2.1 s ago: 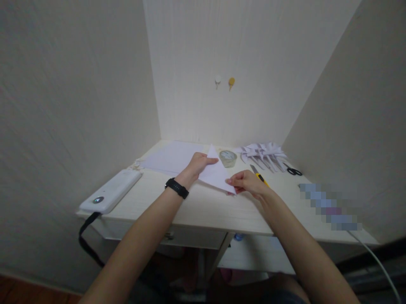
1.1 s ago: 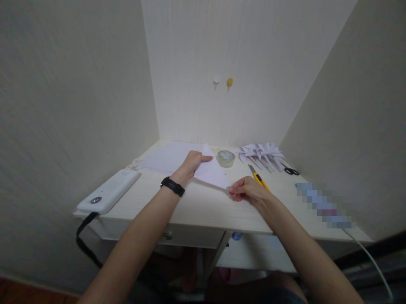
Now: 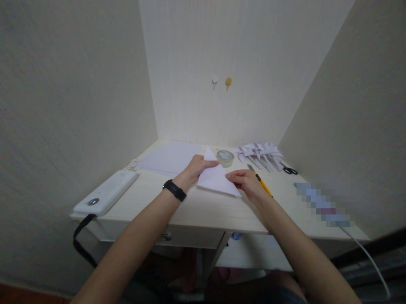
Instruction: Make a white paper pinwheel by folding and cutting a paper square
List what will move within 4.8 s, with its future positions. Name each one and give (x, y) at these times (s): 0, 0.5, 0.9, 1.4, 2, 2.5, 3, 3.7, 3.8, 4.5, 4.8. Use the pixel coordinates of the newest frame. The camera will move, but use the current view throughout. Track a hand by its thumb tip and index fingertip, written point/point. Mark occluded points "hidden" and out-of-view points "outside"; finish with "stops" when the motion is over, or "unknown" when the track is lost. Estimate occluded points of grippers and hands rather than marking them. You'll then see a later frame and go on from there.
white paper folded into a triangle: (214, 176) (216, 172) (228, 181) (229, 205) (236, 200) (249, 200) (246, 195) (230, 186) (233, 176) (244, 172) (249, 171)
left hand: (220, 164)/(218, 162) (219, 159)/(216, 159) (220, 163)/(217, 164) (223, 194)/(223, 195) (223, 189)/(220, 191) (220, 190)/(216, 195) (228, 176)/(227, 179) (221, 177)/(217, 179) (220, 170)/(217, 175) (222, 175)/(219, 179) (219, 166)/(217, 167)
right hand: (226, 179)/(227, 179) (241, 176)/(239, 175) (236, 179)/(238, 181) (235, 193)/(237, 197) (241, 189)/(244, 192) (252, 190)/(255, 191) (251, 187)/(254, 189) (271, 178)/(268, 181) (267, 172)/(264, 172) (253, 160)/(254, 163) (258, 160)/(260, 164)

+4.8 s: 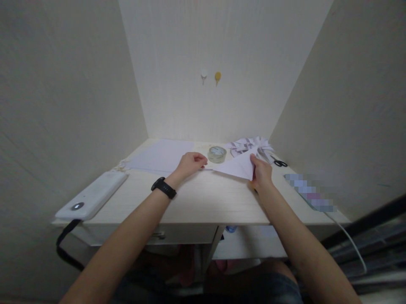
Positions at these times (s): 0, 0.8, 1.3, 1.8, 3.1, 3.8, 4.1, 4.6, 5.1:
white paper folded into a triangle: (240, 166) (226, 177) (223, 173) (230, 180) (213, 189) (212, 187) (210, 189) (207, 190) (201, 186)
yellow and black utility knife: (250, 178) (250, 178) hidden hidden (257, 179) (250, 188) (250, 190) (247, 198) (247, 203)
left hand: (211, 163)/(209, 163) (221, 168)/(218, 172) (220, 168)/(217, 173) (224, 174)/(220, 178) (213, 193)/(205, 200) (217, 192)/(215, 179) (216, 190)/(211, 175) (214, 189)/(207, 179) (215, 189)/(199, 178)
right hand: (248, 155)/(250, 158) (231, 162)/(229, 167) (228, 167)/(231, 169) (229, 164)/(234, 165) (248, 175)/(254, 175) (253, 189)/(248, 184) (251, 190)/(245, 184) (245, 194)/(237, 188) (245, 198)/(235, 192)

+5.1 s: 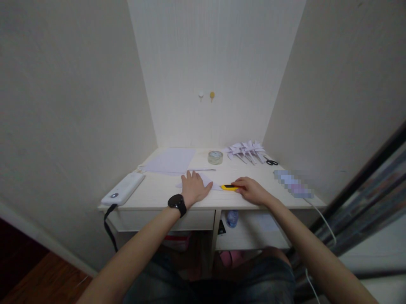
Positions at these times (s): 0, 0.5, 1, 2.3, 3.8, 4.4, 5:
left hand: (212, 183)/(200, 176) (212, 184)/(208, 176) (215, 185)/(206, 175) (203, 188)/(204, 179) stops
right hand: (237, 189)/(229, 185) (228, 190)/(223, 186) (230, 191)/(225, 189) (217, 190)/(221, 191) (224, 192)/(219, 190) stops

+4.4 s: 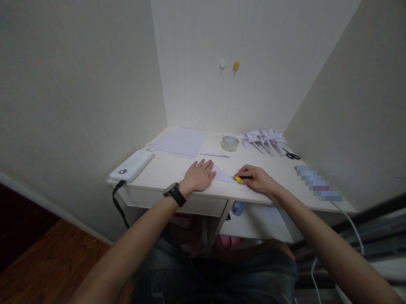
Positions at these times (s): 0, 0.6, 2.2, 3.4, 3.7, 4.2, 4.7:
white paper folded into a triangle: (209, 173) (209, 173) (209, 180) (220, 171) stops
yellow and black utility knife: (246, 178) (246, 178) (254, 172) (248, 176) (247, 175) (249, 179) (252, 181)
left hand: (215, 173)/(213, 163) (215, 173)/(213, 163) (220, 173)/(213, 182) (221, 172)/(215, 184) (228, 176)/(231, 169) (227, 175)/(226, 165) (227, 175)/(225, 165)
right hand: (239, 181)/(233, 178) (240, 182)/(233, 179) (247, 171)/(244, 168) (240, 176)/(236, 173) (239, 176)/(235, 173) (244, 180)/(237, 175) (248, 184)/(241, 178)

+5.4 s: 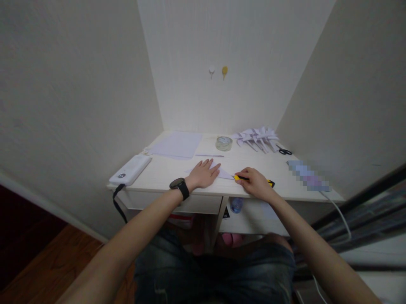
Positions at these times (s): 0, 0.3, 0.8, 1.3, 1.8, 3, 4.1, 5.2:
white paper folded into a triangle: (211, 171) (211, 171) (211, 171) (211, 171) (208, 170) (200, 162) (223, 160) (214, 174)
yellow and black utility knife: (246, 179) (246, 179) (244, 177) (250, 176) (264, 171) stops
left hand: (219, 172)/(219, 164) (218, 172)/(219, 164) (218, 173)/(219, 165) (216, 171)/(214, 161) (216, 170)/(209, 159) (199, 147)/(200, 142) (204, 164)/(206, 163) (216, 181)/(218, 171)
right hand: (238, 180)/(234, 176) (238, 180)/(233, 177) (237, 180)/(231, 178) (245, 181)/(239, 178) (256, 168)/(256, 170) (216, 157)/(217, 157) (238, 169)/(240, 168) (218, 188)/(215, 174)

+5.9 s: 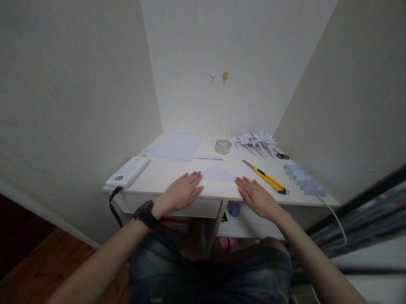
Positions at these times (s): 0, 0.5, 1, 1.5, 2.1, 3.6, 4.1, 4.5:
yellow and black utility knife: (265, 177) (265, 177) (265, 177) (265, 176) (261, 179) (254, 183) stops
left hand: (202, 189)/(203, 177) (194, 190)/(194, 179) (226, 180)/(224, 169) (227, 179)/(221, 163) (228, 182)/(224, 163) (230, 179)/(230, 172) (227, 178)/(228, 170) (227, 178)/(228, 170)
right hand: (240, 191)/(234, 182) (241, 191)/(235, 182) (241, 190)/(235, 182) (256, 174)/(258, 167) (257, 180)/(251, 173) (249, 184)/(243, 181) stops

